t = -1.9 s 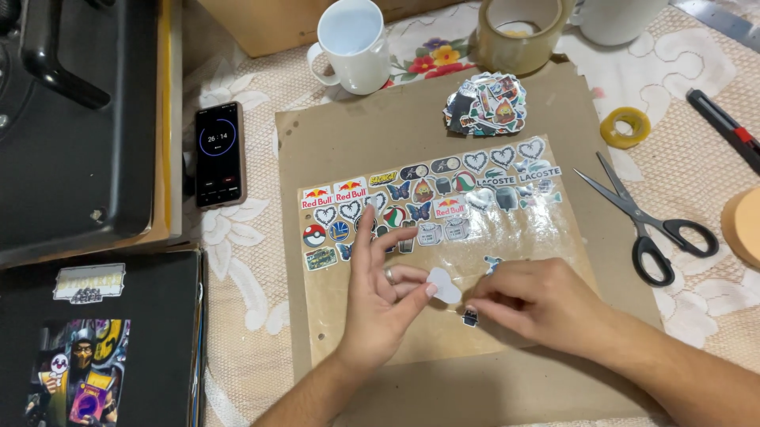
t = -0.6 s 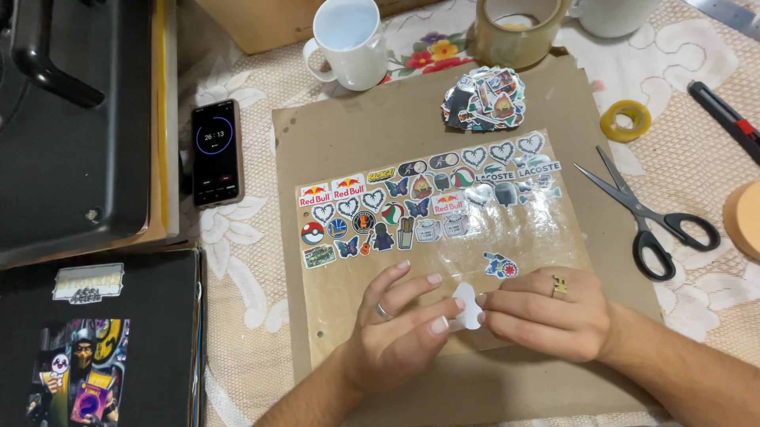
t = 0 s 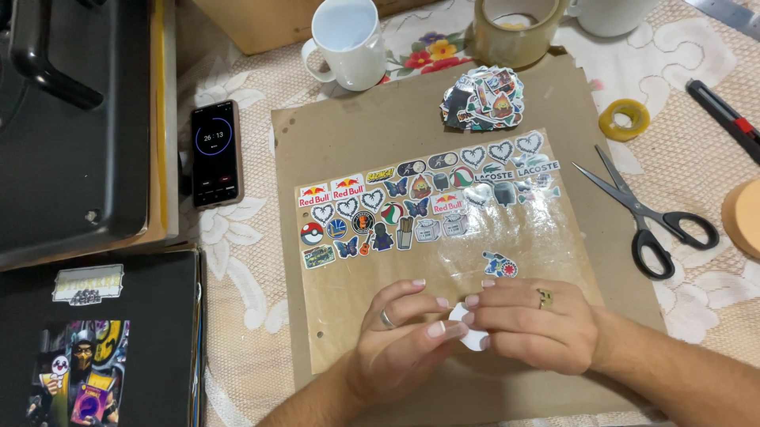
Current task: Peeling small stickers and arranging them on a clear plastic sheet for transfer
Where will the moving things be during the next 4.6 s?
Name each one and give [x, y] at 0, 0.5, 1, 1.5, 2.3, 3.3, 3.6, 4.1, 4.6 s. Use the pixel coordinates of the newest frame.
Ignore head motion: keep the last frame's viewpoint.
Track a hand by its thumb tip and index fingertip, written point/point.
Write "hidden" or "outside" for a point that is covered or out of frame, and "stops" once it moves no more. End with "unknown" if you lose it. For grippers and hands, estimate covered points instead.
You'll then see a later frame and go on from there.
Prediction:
purple die-cut sticker: [469, 326] [459, 295] [485, 227] [481, 223] stops
black-handled scissors: [636, 208] [636, 208] [636, 208] [636, 208] [636, 208] [636, 208] [644, 217] [507, 312] [495, 314]
left hand: [457, 330]/[452, 327] [456, 303]/[385, 231] [453, 290]/[425, 230] [486, 301]/[453, 197] [480, 289]/[469, 206] [436, 230]/[440, 220] [431, 227]/[435, 218] [444, 258]/[456, 241] [444, 258]/[458, 254]
right hand: [500, 347]/[496, 337] [472, 296]/[472, 292] [489, 223]/[493, 197] [484, 220]/[479, 188] [494, 244]/[495, 217] [646, 241]/[644, 198] [670, 250]/[664, 200] [505, 368]/[517, 311] [486, 354]/[493, 310]

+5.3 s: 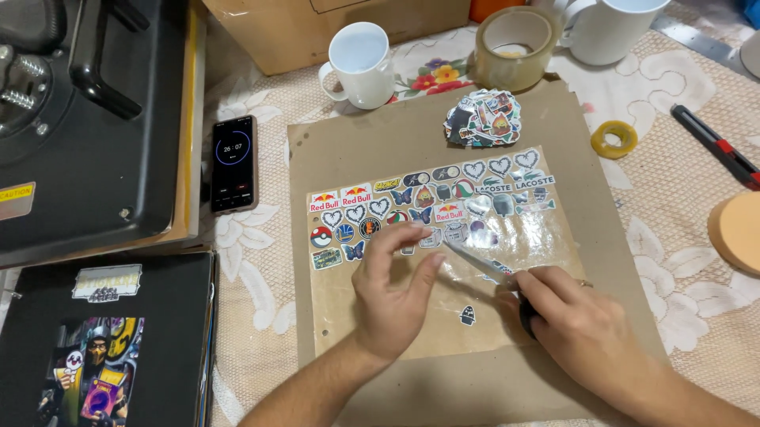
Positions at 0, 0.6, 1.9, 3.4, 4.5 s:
small round red sticker: [506, 274] [506, 274] [508, 279] [500, 290] [494, 222]
black-handled scissors: [505, 280] [592, 221] [623, 203] stops
left hand: [438, 256]/[414, 228] [433, 254]/[427, 236] [473, 302]/[488, 250] [490, 293]/[429, 242] [514, 311]/[482, 229]
right hand: [524, 294]/[519, 283] [595, 256]/[596, 200] [508, 283]/[516, 277] [517, 301]/[511, 291] [495, 214]/[508, 233]

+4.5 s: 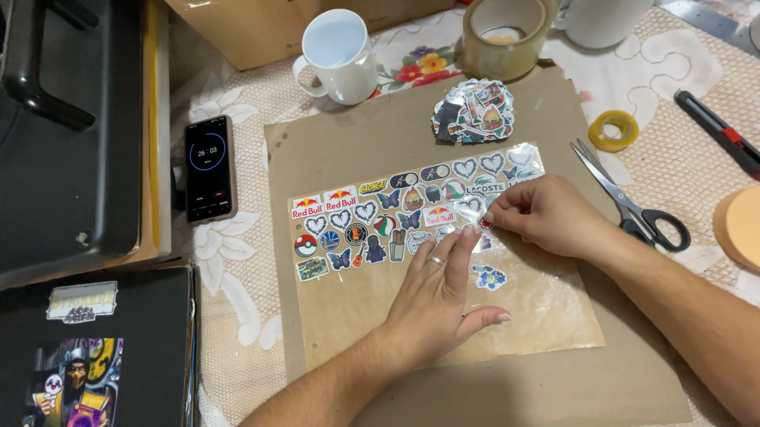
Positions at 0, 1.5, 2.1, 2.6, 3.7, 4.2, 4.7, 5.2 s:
small round red sticker: [484, 223] [446, 243] [455, 244] [484, 223] stops
left hand: [507, 318]/[470, 234] [438, 250]/[392, 203] [446, 253]/[402, 205] [500, 305]/[466, 226] [510, 319]/[482, 229] [430, 241]/[446, 234] [440, 252]/[455, 246] [446, 257]/[448, 242]
right hand: [486, 214]/[499, 233] [462, 253]/[462, 246] [463, 246]/[462, 243] [493, 218]/[502, 229] [487, 216]/[503, 223] [496, 209]/[507, 207] [469, 258]/[464, 247] [475, 245]/[471, 240]

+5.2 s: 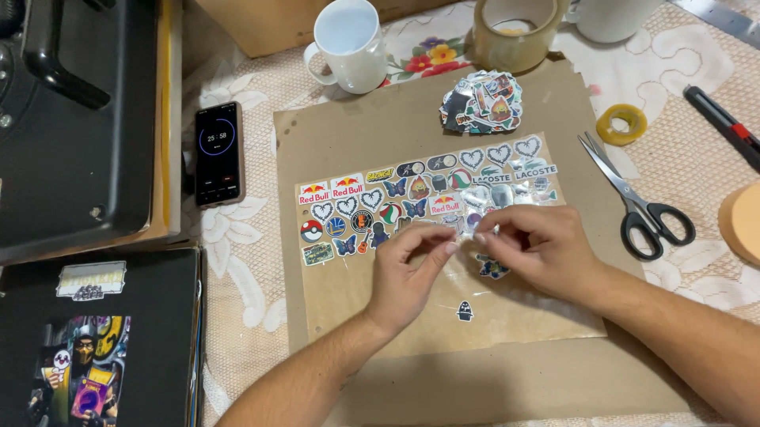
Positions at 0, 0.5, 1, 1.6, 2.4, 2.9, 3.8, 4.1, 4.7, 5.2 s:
blue patterned sticker: [492, 267] [492, 267] [495, 271] [489, 280] [488, 294] [490, 297] [513, 223] stops
left hand: [452, 244]/[454, 230] [476, 292]/[475, 279] [485, 285]/[481, 268] [471, 276]/[479, 262] [463, 311]/[471, 300] [471, 296]/[473, 293] [494, 283]/[490, 255] [491, 268]/[488, 234] [516, 296]/[497, 228] [519, 303]/[499, 228]
right hand: [481, 234]/[477, 228] [534, 230]/[524, 216] [496, 290]/[491, 234] [500, 273]/[516, 232] [508, 296]/[501, 294] [515, 307]/[507, 295] [524, 225]/[523, 225] [524, 222]/[525, 200] [529, 229]/[532, 190] [526, 229]/[532, 199]

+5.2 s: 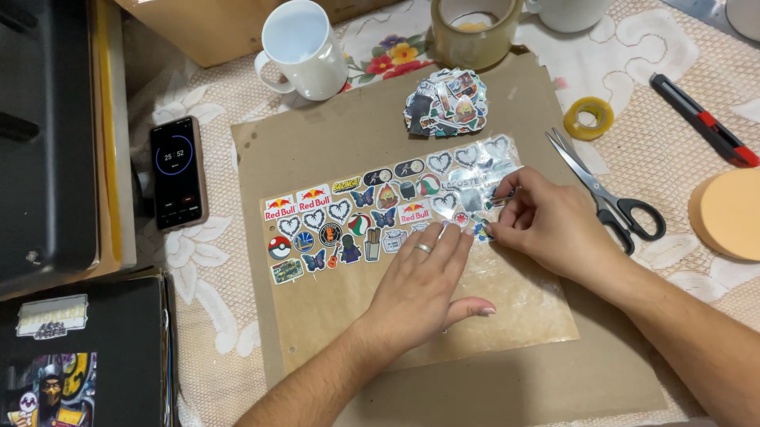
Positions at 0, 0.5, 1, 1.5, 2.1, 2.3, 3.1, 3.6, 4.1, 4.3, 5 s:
strip of clear tape: hidden hidden hidden hidden hidden hidden hidden hidden [333, 35] [329, 38] [395, 290]
left hand: [492, 311]/[469, 234] [493, 313]/[468, 233] [449, 265]/[447, 228] [469, 297]/[461, 240] [469, 304]/[459, 240] [467, 296]/[457, 242] [440, 256]/[438, 237] [426, 244]/[400, 189] [275, 79]/[265, 33] [281, 74]/[277, 38] [351, 272]/[322, 261]
right hand: [498, 232]/[502, 200] [487, 230]/[498, 197] [502, 238]/[487, 229] [500, 239]/[483, 229] [486, 244]/[480, 231] [481, 223]/[477, 220] [338, 49]/[353, 60] [316, 27]/[335, 25] [337, 33]/[350, 34] [332, 28]/[345, 38] [436, 287]/[447, 290]

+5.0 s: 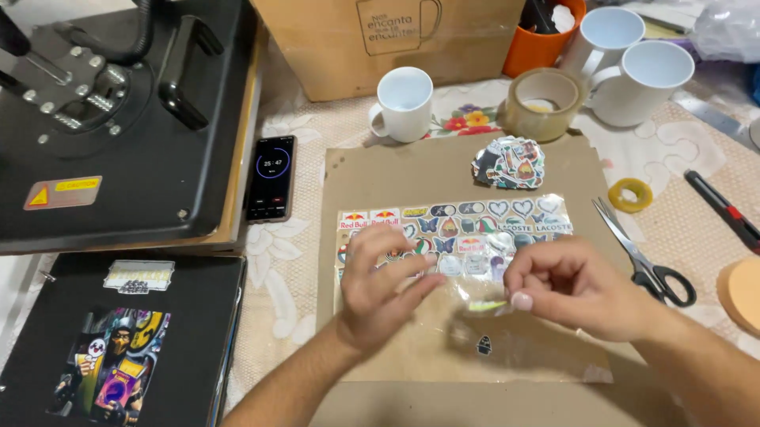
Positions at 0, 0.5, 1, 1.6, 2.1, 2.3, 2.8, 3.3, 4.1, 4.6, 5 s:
strip of clear tape: [477, 297] [499, 308] [501, 314] [496, 312] [505, 298] [503, 295] [487, 306] [489, 302] [495, 281] [493, 277] [490, 276]
left hand: [442, 276]/[427, 260] [476, 313]/[475, 322] [477, 321]/[479, 326] [482, 328]/[478, 328] [467, 308]/[468, 309] [467, 308]/[474, 309] [469, 309]/[473, 314] [475, 307]/[479, 312] [466, 281]/[466, 266] [468, 287]/[471, 251] [462, 285]/[470, 273]
right hand: [512, 301]/[517, 307] [521, 305]/[533, 318] [522, 310]/[536, 322] [510, 312]/[519, 326] [542, 298]/[542, 294] [543, 311]/[527, 257] [513, 301]/[498, 302] [505, 294]/[501, 295] [526, 283]/[519, 270] [514, 290]/[512, 267] [519, 280]/[507, 270]

